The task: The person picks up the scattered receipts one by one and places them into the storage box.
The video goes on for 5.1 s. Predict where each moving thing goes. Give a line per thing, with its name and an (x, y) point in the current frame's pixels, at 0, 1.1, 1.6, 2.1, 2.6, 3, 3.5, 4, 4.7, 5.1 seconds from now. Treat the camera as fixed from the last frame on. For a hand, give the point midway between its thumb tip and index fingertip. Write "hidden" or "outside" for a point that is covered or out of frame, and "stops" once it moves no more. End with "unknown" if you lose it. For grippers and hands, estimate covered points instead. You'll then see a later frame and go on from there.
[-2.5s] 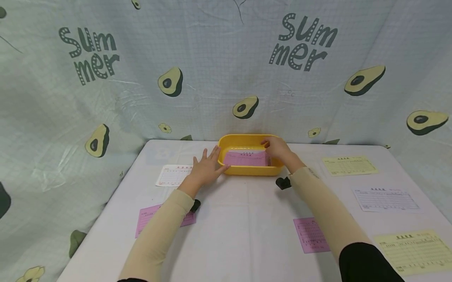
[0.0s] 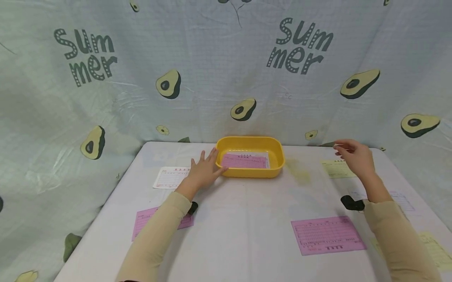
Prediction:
small yellow receipt: (343, 168) (343, 168) (343, 168) (343, 168) (345, 168) (345, 168) (345, 167) (348, 165) (349, 159) (343, 155)
right hand: (332, 144) (369, 162) (369, 172) (369, 174) (370, 173) (366, 173) (367, 172) (371, 170) (372, 163) (365, 159)

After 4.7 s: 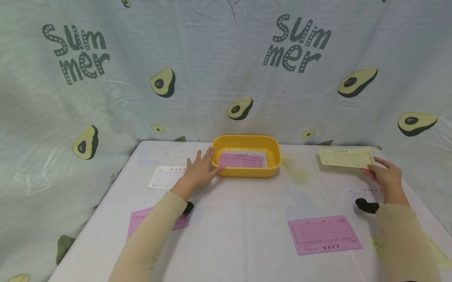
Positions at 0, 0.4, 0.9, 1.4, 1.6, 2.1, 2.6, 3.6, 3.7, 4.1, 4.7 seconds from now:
small yellow receipt: (346, 158) (340, 154) (331, 150) (313, 148) (301, 148) (283, 145) (270, 146) (250, 153) (249, 154) (246, 158) (248, 159)
right hand: (369, 162) (362, 158) (351, 152) (331, 149) (319, 150) (303, 148) (289, 147) (263, 146) (262, 146) (263, 146) (270, 147)

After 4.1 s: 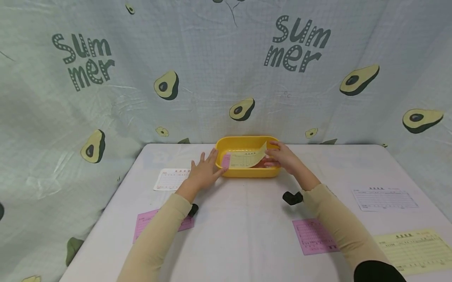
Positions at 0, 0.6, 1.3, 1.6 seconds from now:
right hand: (265, 146) (273, 147) (296, 144) (308, 145)

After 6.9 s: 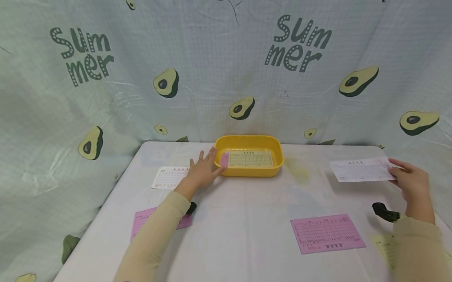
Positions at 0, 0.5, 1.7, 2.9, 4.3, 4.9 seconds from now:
white receipt with blue print: (362, 169) (343, 156) (293, 146) (257, 151) (250, 158) (250, 158)
right hand: (387, 164) (366, 152) (314, 143) (276, 142) (269, 141) (273, 147)

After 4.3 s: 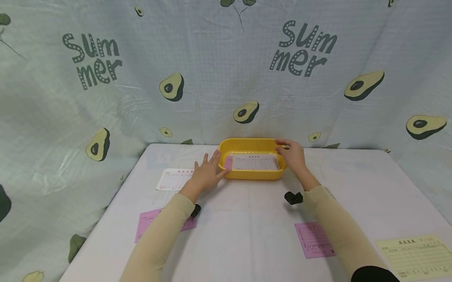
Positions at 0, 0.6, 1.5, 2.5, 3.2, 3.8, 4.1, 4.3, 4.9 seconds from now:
large pink receipt: (315, 240) (315, 240) (315, 240) (315, 240) (315, 240) (315, 240) (315, 240) (324, 237) (328, 233)
right hand: (274, 145) (278, 150) (299, 190) (332, 222) (340, 223) (341, 224) (338, 222) (337, 220) (341, 215)

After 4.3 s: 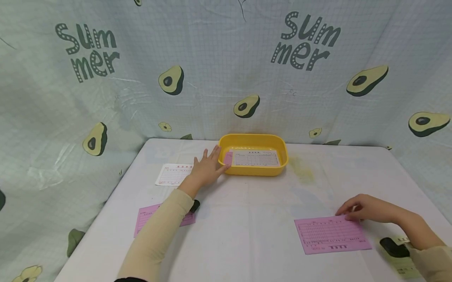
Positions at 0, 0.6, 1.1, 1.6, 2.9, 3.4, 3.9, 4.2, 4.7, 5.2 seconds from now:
large pink receipt: (332, 233) (334, 230) (334, 217) (330, 199) (301, 155) (285, 152) (270, 154) (263, 151) (255, 153) (252, 154)
right hand: (338, 217) (342, 212) (344, 202) (345, 187) (318, 152) (301, 146) (284, 142) (277, 139) (267, 140) (264, 140)

